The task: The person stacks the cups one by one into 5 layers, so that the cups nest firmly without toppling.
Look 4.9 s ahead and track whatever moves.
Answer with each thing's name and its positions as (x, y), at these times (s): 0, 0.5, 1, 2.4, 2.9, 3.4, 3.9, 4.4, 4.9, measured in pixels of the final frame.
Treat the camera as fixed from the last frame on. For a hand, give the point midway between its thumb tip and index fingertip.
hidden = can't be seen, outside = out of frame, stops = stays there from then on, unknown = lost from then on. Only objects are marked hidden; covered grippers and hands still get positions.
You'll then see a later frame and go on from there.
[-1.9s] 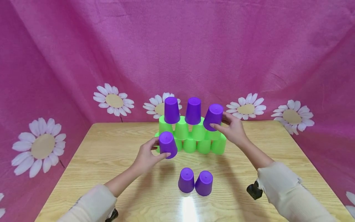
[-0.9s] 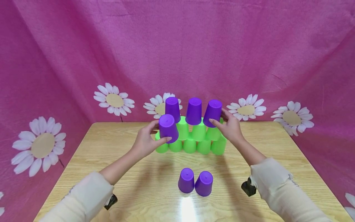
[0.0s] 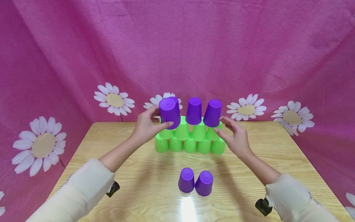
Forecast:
purple plastic cup: (170, 113) (174, 106) (177, 95) (185, 91) stops
purple plastic cup: (204, 183) (204, 183) (204, 183) (204, 183) (204, 183) (204, 183) (204, 182) (207, 176) (209, 169)
left hand: (171, 116) (175, 108) (179, 99) (186, 92) (185, 91) (185, 92) (179, 92) (167, 99) (163, 110)
right hand: (218, 123) (217, 137) (216, 149) (206, 178) (205, 179) (205, 180) (205, 177) (208, 172) (210, 165)

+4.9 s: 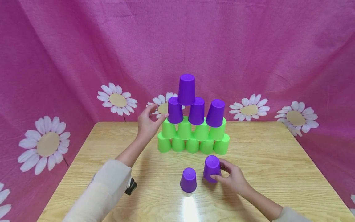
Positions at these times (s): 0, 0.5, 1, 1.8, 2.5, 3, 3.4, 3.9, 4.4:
purple plastic cup: (212, 169) (213, 163) (215, 157) (221, 142) (223, 131) (222, 123) (220, 116) (218, 105) (216, 98)
left hand: (166, 110) (164, 121) (166, 135) (177, 161) (183, 170) (188, 174) (190, 175) stops
right hand: (213, 165) (214, 159) (216, 154) (224, 141) (226, 130) (225, 124) (222, 117) (220, 107) (218, 98)

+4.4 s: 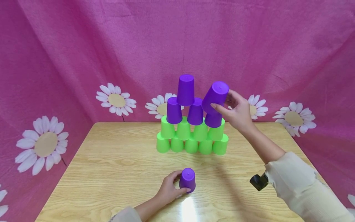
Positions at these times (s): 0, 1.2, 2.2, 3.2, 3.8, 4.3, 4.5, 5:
purple plastic cup: (215, 98) (211, 91) stops
purple plastic cup: (187, 180) (185, 177) (179, 156) (179, 133) (178, 122) (178, 109) (180, 101) (188, 86)
left hand: (189, 177) (187, 174) (181, 154) (180, 133) (180, 123) (179, 111) (181, 104) (189, 89)
right hand: (217, 99) (213, 92) stops

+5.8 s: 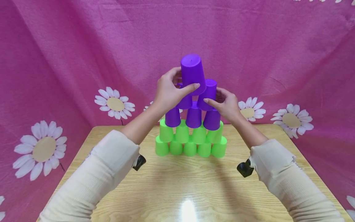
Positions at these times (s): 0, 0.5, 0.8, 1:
purple plastic cup: (193, 75) (195, 71) (198, 69) (200, 69)
left hand: (194, 79) (195, 74) (199, 71) (201, 72)

